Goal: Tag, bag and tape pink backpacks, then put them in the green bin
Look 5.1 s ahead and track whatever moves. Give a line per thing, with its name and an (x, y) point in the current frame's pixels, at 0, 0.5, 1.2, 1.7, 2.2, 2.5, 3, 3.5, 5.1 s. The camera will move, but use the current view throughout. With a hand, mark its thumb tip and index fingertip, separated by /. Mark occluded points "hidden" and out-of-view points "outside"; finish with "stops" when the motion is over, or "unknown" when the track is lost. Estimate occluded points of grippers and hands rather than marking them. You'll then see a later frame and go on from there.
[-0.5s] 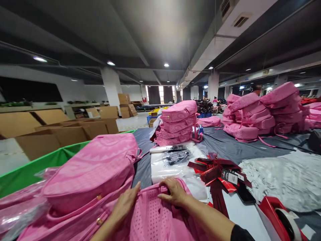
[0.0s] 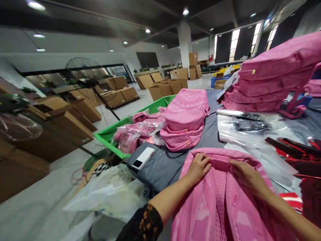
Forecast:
pink backpack: (223, 201) (222, 186) (223, 175) (216, 174) (224, 188) (224, 191) (227, 188) (226, 192) (221, 173)
left hand: (210, 162)/(212, 158) (232, 164)/(224, 145) (229, 162)/(226, 149) (228, 164)/(226, 150) unknown
right hand: (233, 166)/(227, 161) (227, 150)/(225, 144) (235, 146)/(233, 142) (197, 140)/(200, 138) (212, 162)/(210, 154) (223, 180)/(218, 169) (229, 173)/(225, 165) (215, 239)/(208, 239) unknown

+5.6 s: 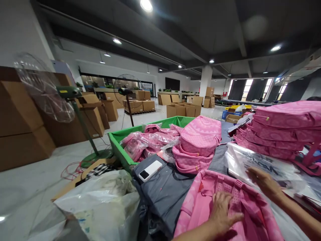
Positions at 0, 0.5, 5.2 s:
pink backpack: (228, 218) (239, 233) (239, 233)
clear plastic bag: (261, 171) (258, 191) outside
left hand: (246, 213)/(236, 193) (214, 197)/(211, 180) unknown
right hand: (245, 171)/(248, 176) (235, 171)/(235, 181) outside

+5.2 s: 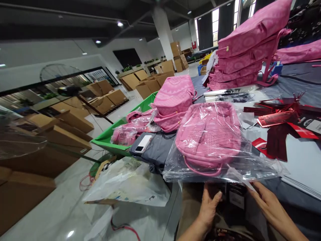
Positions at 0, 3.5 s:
pink backpack: (210, 136) (216, 132)
clear plastic bag: (213, 146) (222, 146)
right hand: (245, 187)/(242, 186) (230, 177)/(226, 164)

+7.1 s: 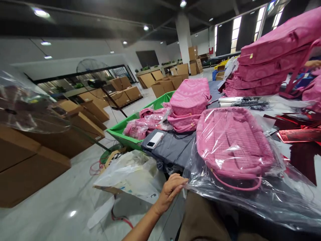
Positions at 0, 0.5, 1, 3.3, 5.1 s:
clear plastic bag: (238, 159) (237, 156) (237, 154) (234, 151) (237, 154)
left hand: (182, 188)/(189, 185) (192, 164)/(192, 161) (233, 182)/(227, 173) (224, 167)/(224, 171) (206, 163)/(206, 165)

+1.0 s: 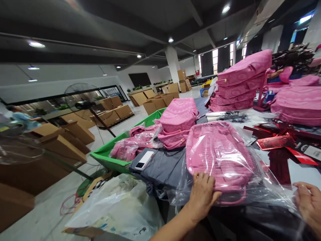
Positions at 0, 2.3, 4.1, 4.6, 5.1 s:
clear plastic bag: (223, 166) (219, 163) (222, 166) (223, 166) (218, 162)
left hand: (222, 196)/(216, 187) (213, 181)/(213, 185) (196, 179)/(196, 181) stops

